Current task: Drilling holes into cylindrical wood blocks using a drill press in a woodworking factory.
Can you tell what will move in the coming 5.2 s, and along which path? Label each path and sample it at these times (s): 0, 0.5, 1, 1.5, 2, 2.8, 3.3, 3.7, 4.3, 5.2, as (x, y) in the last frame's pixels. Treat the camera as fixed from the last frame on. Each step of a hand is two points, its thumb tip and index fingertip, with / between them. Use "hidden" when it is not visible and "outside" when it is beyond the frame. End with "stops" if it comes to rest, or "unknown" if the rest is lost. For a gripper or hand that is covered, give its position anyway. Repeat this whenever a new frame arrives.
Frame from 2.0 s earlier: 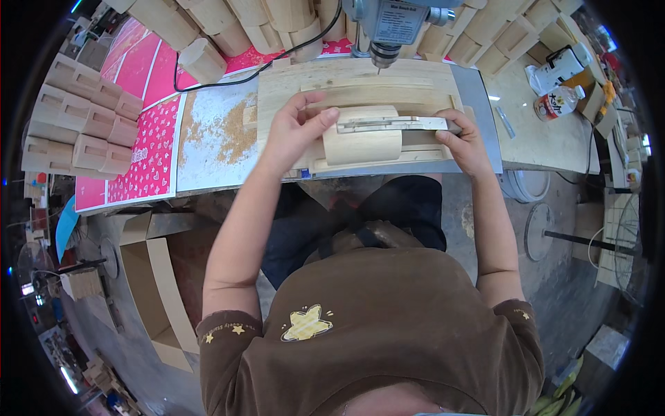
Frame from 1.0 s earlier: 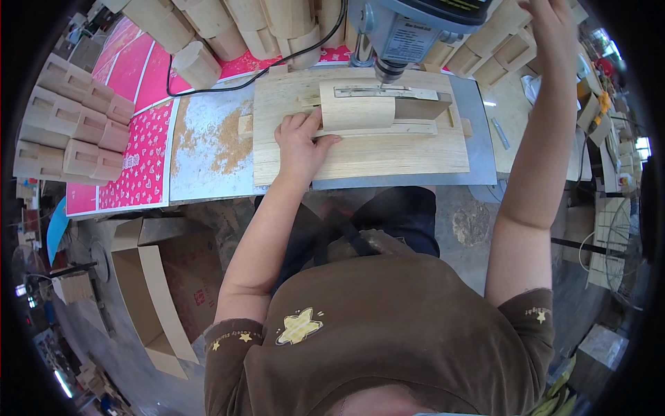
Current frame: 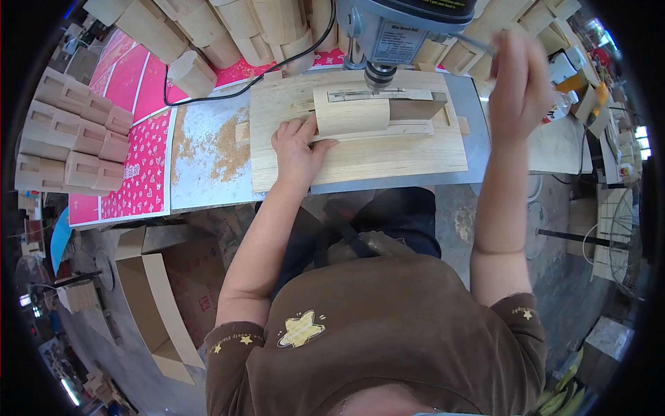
slotted cylindrical wood block: (351, 110) (376, 107) (379, 112) (376, 110) (281, 138) (369, 128) (359, 105) (356, 109) (358, 108) (381, 109)
wooden drilling jig with guide bar: (397, 114) (417, 113) (420, 116) (419, 115) (395, 127) (410, 135) (401, 110) (400, 114) (403, 113) (424, 112)
drill press feed lever with red knob: (475, 44) (466, 43) (462, 68) outside hidden hidden hidden hidden (457, 64) (461, 53)
left hand: (335, 145)/(322, 116) (359, 137)/(347, 109) (357, 142)/(345, 114) (360, 133)/(348, 114) (266, 152)/(259, 142) (353, 142)/(330, 128) (340, 141)/(320, 110) (340, 142)/(323, 110) (340, 142)/(324, 110) (362, 139)/(346, 107)
right hand: (502, 39)/(491, 37) (497, 41)/(487, 45) (470, 91)/(467, 90) (463, 21)/(463, 8) (436, 120)/(441, 104) (425, 131)/(428, 109) (415, 107)/(416, 81) unknown

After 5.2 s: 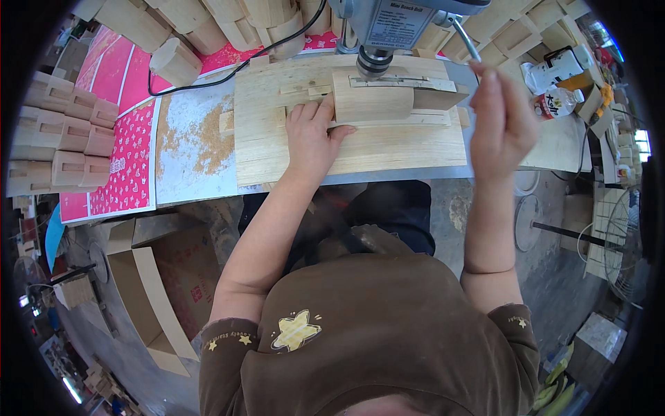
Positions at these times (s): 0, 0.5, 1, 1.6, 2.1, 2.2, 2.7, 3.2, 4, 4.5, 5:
slotted cylindrical wood block: (373, 98) (367, 95) (371, 98) (323, 138) (270, 150) (282, 150) (304, 141) (360, 98) (353, 96) (349, 97) (347, 95)
wooden drilling jig with guide bar: (419, 103) (412, 101) (419, 103) (391, 139) (381, 147) (378, 147) (384, 142) (405, 106) (400, 103) (397, 103) (395, 102)
drill press feed lever with red knob: (467, 43) (489, 19) hidden hidden hidden hidden hidden hidden (494, 21) (489, 35) (457, 54)
left hand: (351, 130)/(335, 95) (349, 130)/(335, 96) (350, 129)/(332, 104) (309, 173)/(294, 146) (240, 145)/(248, 153) (251, 138)/(259, 154) (283, 125)/(280, 144) (343, 148)/(321, 116) (327, 135)/(312, 103) stops
right hand: (482, 73)/(471, 66) (517, 6)/(506, 10) (434, 80)/(439, 69) (418, 127)/(424, 107) (423, 134)/(429, 115) (417, 134)/(423, 116) (421, 131)/(428, 114) (419, 109)/(425, 84) (497, 16)/outside (515, 37)/(509, 24) (449, 86)/(447, 78)

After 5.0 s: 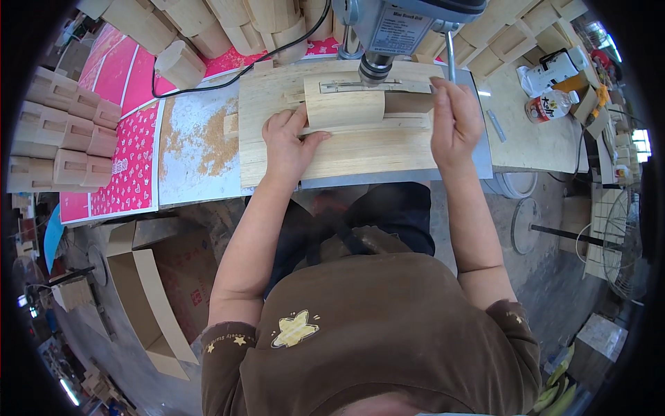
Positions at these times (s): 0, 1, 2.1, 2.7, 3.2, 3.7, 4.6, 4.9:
slotted cylindrical wood block: (345, 100) (374, 99) (316, 130) (55, 159) (45, 157) (46, 164) stops
slotted cylindrical wood block: (180, 66) (180, 66) (180, 66) (180, 66) (180, 66) (180, 66) (224, 94) (271, 160)
wooden drilling jig with guide bar: (392, 106) (417, 105) (389, 147) (386, 161) (385, 159) (385, 158) (383, 183) (402, 205)
left hand: (326, 138)/(311, 106) (351, 135)/(338, 102) (286, 157)/(271, 135) (57, 164)/(41, 168) (46, 151)/(38, 156) (134, 72)/(114, 71) (200, 80)/(196, 67) (272, 139)/(272, 117)
right hand: (444, 89)/(442, 82) (440, 93)/(434, 85) (437, 147)/(438, 128) (436, 162)/(438, 147) (438, 171)/(441, 155) (435, 172)/(439, 156) (432, 174)/(433, 162) (466, 195)/(464, 176)

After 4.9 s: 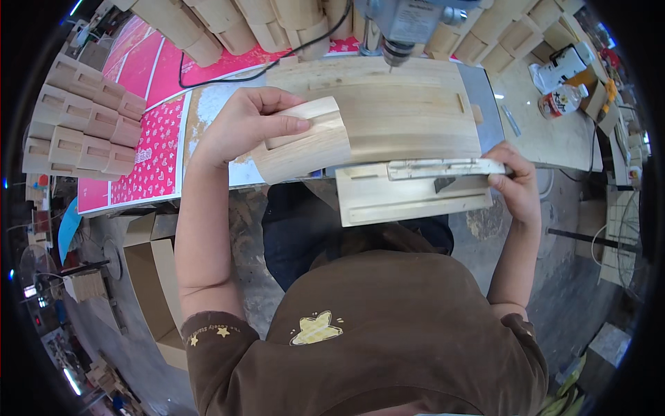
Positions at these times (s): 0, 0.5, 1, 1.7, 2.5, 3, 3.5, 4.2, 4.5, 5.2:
slotted cylindrical wood block: (301, 140) (307, 145) (350, 135) (368, 94) (371, 95) (371, 94) (398, 92) (400, 93) (397, 92) (311, 112)
wooden drilling jig with guide bar: (424, 189) (415, 137) (405, 135) (409, 99) (414, 100) (413, 100) (437, 100) (443, 99) (437, 97) (405, 104)
drill press feed lever with red knob: hidden hidden hidden hidden (492, 21) (464, 50) (468, 54) (473, 59) (475, 35) outside
left hand: (303, 121)/(302, 104) (313, 127)/(307, 112) (332, 82)/(340, 94) (356, 129)/(336, 97) (351, 129)/(338, 98) (350, 126)/(339, 98) (373, 124)/(362, 93) (379, 125)/(366, 94) (378, 123)/(365, 95) (300, 134)/(286, 124)
right hand: (484, 178)/(481, 161) (464, 137)/(462, 121) (439, 127)/(436, 112) (431, 96)/(433, 76) outside (457, 80)/(456, 70) outside (476, 84)/(464, 74) outside (438, 102)/(440, 85)

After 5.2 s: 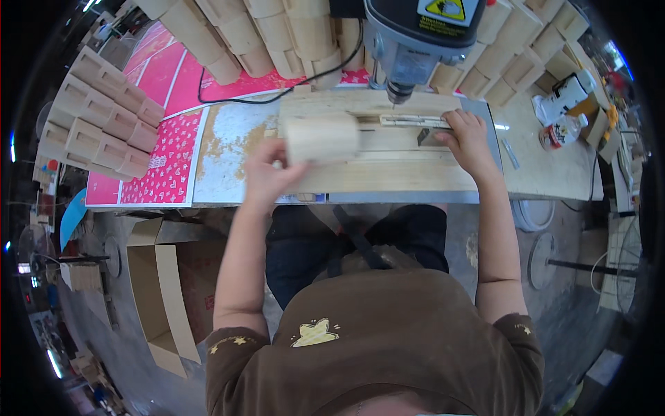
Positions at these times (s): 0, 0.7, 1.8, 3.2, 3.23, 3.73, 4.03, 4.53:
slotted cylindrical wood block: (321, 139) (365, 148) (375, 123) (398, 125) (400, 125) (400, 125) (401, 125) (377, 129)
wooden drilling jig with guide bar: (409, 136) (405, 158) (413, 131) (436, 133) (437, 133) (437, 133) (438, 134) (420, 136)
drill press feed lever with red knob: (481, 23) hidden hidden (492, 49) (488, 61) (470, 89) hidden hidden
left hand: (309, 158)/(298, 148) (346, 133)/(340, 149) (357, 158)/(348, 124) (375, 155)/(367, 124) (375, 155)/(366, 124) (377, 156)/(369, 124) (380, 156)/(369, 126) (359, 150)/(351, 131)
right hand: (440, 135)/(443, 119) (428, 148)/(431, 132) outside (502, 22)/(494, 31) (501, 43)/(492, 47) (469, 111)/(465, 107) outside (437, 130)/(444, 116)

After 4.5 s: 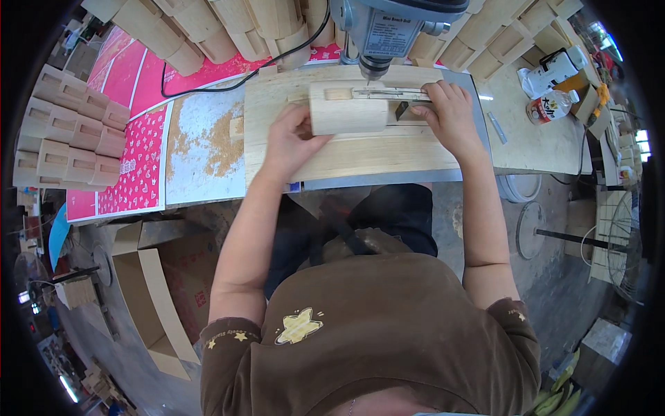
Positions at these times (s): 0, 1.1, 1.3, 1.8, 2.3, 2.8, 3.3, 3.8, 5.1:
slotted cylindrical wood block: (349, 108) (374, 123) (375, 108) (346, 103) (347, 103) (348, 103) (374, 101) (373, 100) (225, 141)
wooden drilling jig with guide bar: (397, 112) (416, 128) (416, 113) (390, 109) (392, 108) (391, 109) (416, 109) (416, 106) (384, 145)
drill press feed lever with red knob: hidden hidden hidden hidden (469, 31) (443, 57) (443, 55) (442, 53) hidden
left hand: (331, 132)/(321, 113) (352, 159)/(337, 130) (358, 154)/(339, 115) (329, 140)/(314, 107) (327, 140)/(314, 108) (327, 139)/(314, 110) (350, 136)/(341, 104) (349, 136)/(340, 104) (206, 144)/(206, 136)
right hand: (416, 105)/(423, 90) (423, 128)/(423, 99) (423, 116)/(422, 82) (470, 40)/(481, 15) (497, 20)/(485, 15) (436, 89)/(432, 83) outside (439, 86)/(429, 77) (433, 144)/(432, 129)

